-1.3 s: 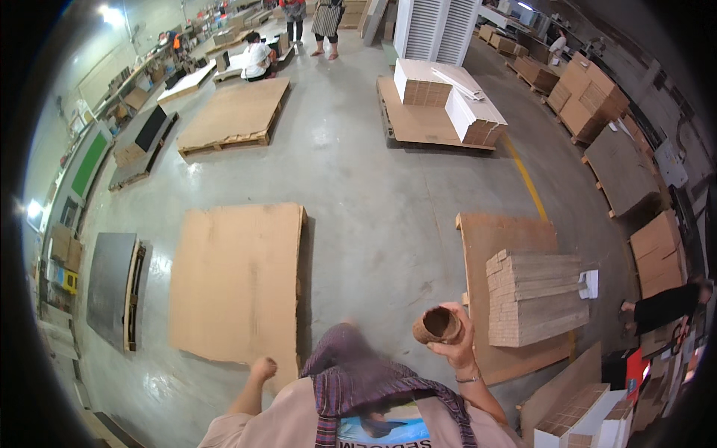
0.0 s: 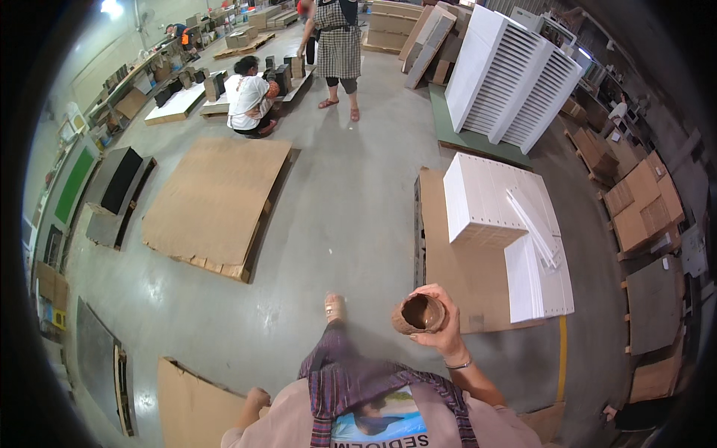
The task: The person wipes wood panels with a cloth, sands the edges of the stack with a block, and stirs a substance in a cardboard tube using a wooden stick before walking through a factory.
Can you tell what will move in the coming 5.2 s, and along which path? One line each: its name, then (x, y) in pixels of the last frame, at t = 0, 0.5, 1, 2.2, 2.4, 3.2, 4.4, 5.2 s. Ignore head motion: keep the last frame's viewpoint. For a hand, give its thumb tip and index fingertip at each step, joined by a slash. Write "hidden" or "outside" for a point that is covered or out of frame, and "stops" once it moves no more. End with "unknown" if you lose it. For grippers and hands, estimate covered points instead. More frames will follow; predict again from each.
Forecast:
brown cardboard tube: (419, 315) (419, 167) (425, 83) (429, 39) (419, 36) (401, 22) (373, 7) (358, 0)
left hand: (271, 394)/(270, 394) (327, 173)/(326, 175) (298, 204)/(296, 208) (375, 110)/(373, 115) (370, 111)/(370, 115) (364, 72)/(364, 74) (353, 39)/(352, 41) (346, 42)/(345, 45)
right hand: (412, 334)/(418, 299) (412, 176)/(421, 159) (422, 86)/(425, 82) (428, 39)/(427, 39) (419, 37)/(418, 35) (402, 23)/(400, 22) (374, 7)/(372, 6) (358, 0)/(356, 0)

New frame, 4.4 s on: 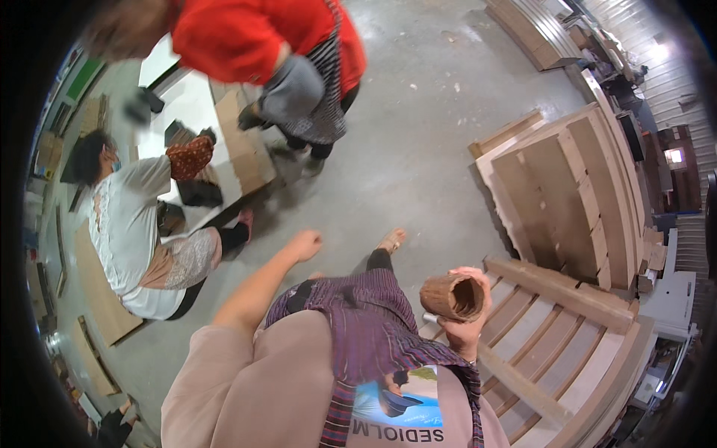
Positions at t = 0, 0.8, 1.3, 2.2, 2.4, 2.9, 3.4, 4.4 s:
brown cardboard tube: (453, 297) (531, 96) (513, 31) outside outside outside outside outside
left hand: (317, 246)/(318, 245) (352, 192)/(348, 196) (391, 107)/(388, 110) (399, 79)/(396, 83) (396, 75)/(393, 79) outside (422, 19)/(421, 23) outside
right hand: (439, 312)/(463, 272) (529, 103)/(530, 86) (513, 34)/(513, 27) outside outside outside outside outside

